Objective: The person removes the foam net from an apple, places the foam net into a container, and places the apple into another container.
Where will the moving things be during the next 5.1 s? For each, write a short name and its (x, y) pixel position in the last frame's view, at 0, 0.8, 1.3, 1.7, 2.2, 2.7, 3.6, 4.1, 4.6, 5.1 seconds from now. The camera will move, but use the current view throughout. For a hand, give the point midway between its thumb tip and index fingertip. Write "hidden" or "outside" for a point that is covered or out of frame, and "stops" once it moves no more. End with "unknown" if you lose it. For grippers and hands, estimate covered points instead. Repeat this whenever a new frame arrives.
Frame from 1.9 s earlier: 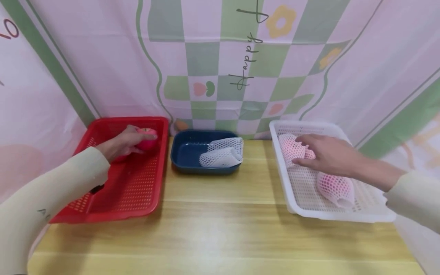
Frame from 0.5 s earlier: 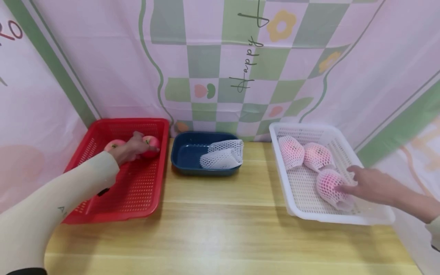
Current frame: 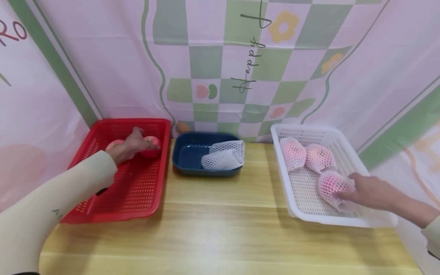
red apple: (334, 187) (333, 187) (331, 185) (327, 185) (324, 182) (324, 182) (328, 180) (321, 173) (305, 169) (288, 178)
white foam net: (335, 189) (333, 188) (329, 186) (326, 185) (322, 182) (323, 182) (326, 180) (319, 172) (303, 169) (285, 178)
left hand: (158, 139) (155, 136) (155, 135) (157, 135) (158, 137) (162, 141) (177, 151) (182, 157) (188, 163) (194, 173)
right hand: (354, 185) (345, 195) (342, 190) (340, 187) (334, 183) (334, 182) (338, 181) (329, 171) (310, 169) (293, 177)

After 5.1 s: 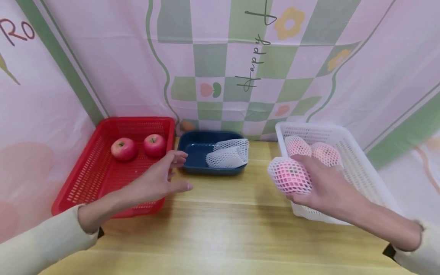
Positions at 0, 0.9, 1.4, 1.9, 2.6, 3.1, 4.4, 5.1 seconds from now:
red apple: (292, 177) (270, 204) (261, 217) (258, 221) (253, 223) (247, 223) (244, 224) (239, 223)
white foam net: (289, 176) (267, 203) (259, 217) (256, 220) (251, 222) (245, 222) (243, 223) (240, 224)
left hand: (199, 171) (209, 193) (213, 202) (217, 208) (229, 211) (235, 214) (242, 217) (246, 221)
right hand: (297, 176) (278, 204) (270, 217) (266, 221) (261, 223) (255, 223) (251, 223) (247, 221)

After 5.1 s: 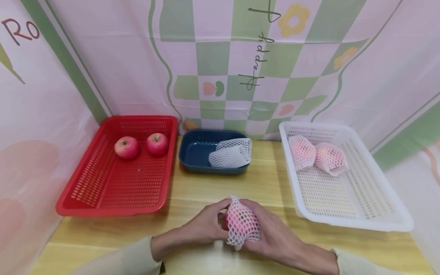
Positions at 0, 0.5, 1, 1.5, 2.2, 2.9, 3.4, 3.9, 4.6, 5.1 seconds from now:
red apple: (241, 223) (239, 222) (236, 220) (229, 218) (219, 215) (201, 203) (183, 190) (159, 174) (138, 158) (129, 161)
white foam net: (242, 224) (241, 223) (242, 223) (241, 223) (256, 207) (247, 159) (237, 131) (223, 126) (213, 133) (210, 138)
left hand: (248, 221) (249, 219) (245, 219) (241, 217) (233, 213) (215, 201) (196, 186) (171, 169) (151, 152) (143, 154)
right hand: (249, 221) (247, 220) (251, 220) (256, 221) (270, 205) (264, 155) (253, 126) (238, 119) (225, 126) (221, 132)

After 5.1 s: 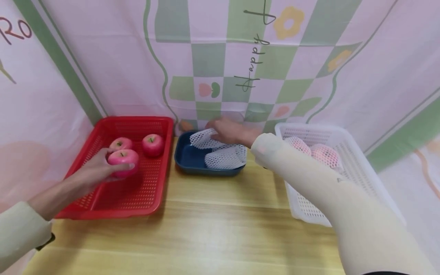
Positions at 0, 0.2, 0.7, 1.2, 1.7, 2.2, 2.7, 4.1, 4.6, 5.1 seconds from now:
red apple: (124, 163) (122, 166) (120, 172) (118, 177) (118, 175) (117, 174) stops
red apple: (298, 146) (298, 146) (298, 146) (298, 146) (298, 146) (298, 146) (298, 146) (298, 146) (292, 148) (287, 149)
white foam net: (298, 146) (298, 146) (298, 146) (298, 146) (298, 146) (298, 146) (298, 146) (298, 146) (290, 149) (284, 152)
left hand: (138, 156) (140, 160) (140, 168) (138, 175) (131, 172) unknown
right hand: (217, 133) (216, 136) (220, 134) (229, 132) (247, 130) (268, 130) (288, 131) (304, 156) unknown

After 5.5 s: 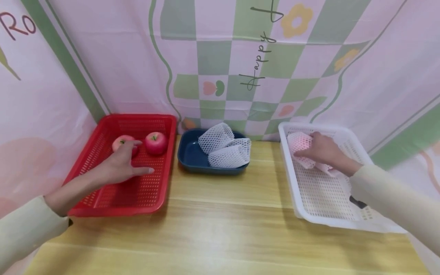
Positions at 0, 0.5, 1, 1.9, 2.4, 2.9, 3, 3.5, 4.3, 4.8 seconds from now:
red apple: (300, 145) (305, 140) (303, 146) (278, 184) (269, 200) (262, 212) (261, 213) (257, 217) stops
white foam net: (300, 148) (303, 141) (300, 146) (274, 184) (266, 200) (259, 212) (257, 214) (253, 218) stops
left hand: (157, 156) (164, 158) (171, 163) (184, 175) (197, 183) (207, 193) (209, 195) (217, 205) (236, 210) (245, 213)
right hand: (312, 147) (315, 140) (308, 146) (283, 185) (276, 202) (270, 214) (268, 216) (265, 218) stops

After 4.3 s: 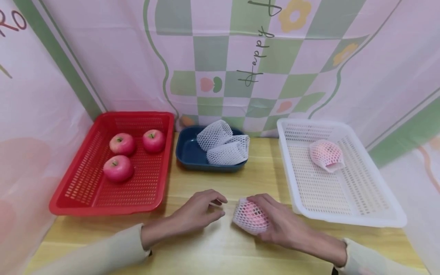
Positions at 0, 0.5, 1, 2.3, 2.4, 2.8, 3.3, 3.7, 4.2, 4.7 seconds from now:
red apple: (254, 215) (254, 216) (253, 217) (249, 215) (249, 215) (246, 213) (240, 210) (236, 208) (227, 207) (216, 204)
white foam net: (251, 216) (251, 217) (251, 218) (251, 218) (251, 218) (249, 216) (249, 213) (251, 210) (257, 203) (259, 183)
left hand: (235, 207) (244, 210) (250, 212) (256, 213) (255, 213) (253, 211) (249, 209) (248, 207) (242, 204) (229, 201)
right hand: (262, 217) (262, 217) (262, 217) (262, 213) (261, 214) (259, 211) (262, 209) (268, 210) (277, 200) (278, 180)

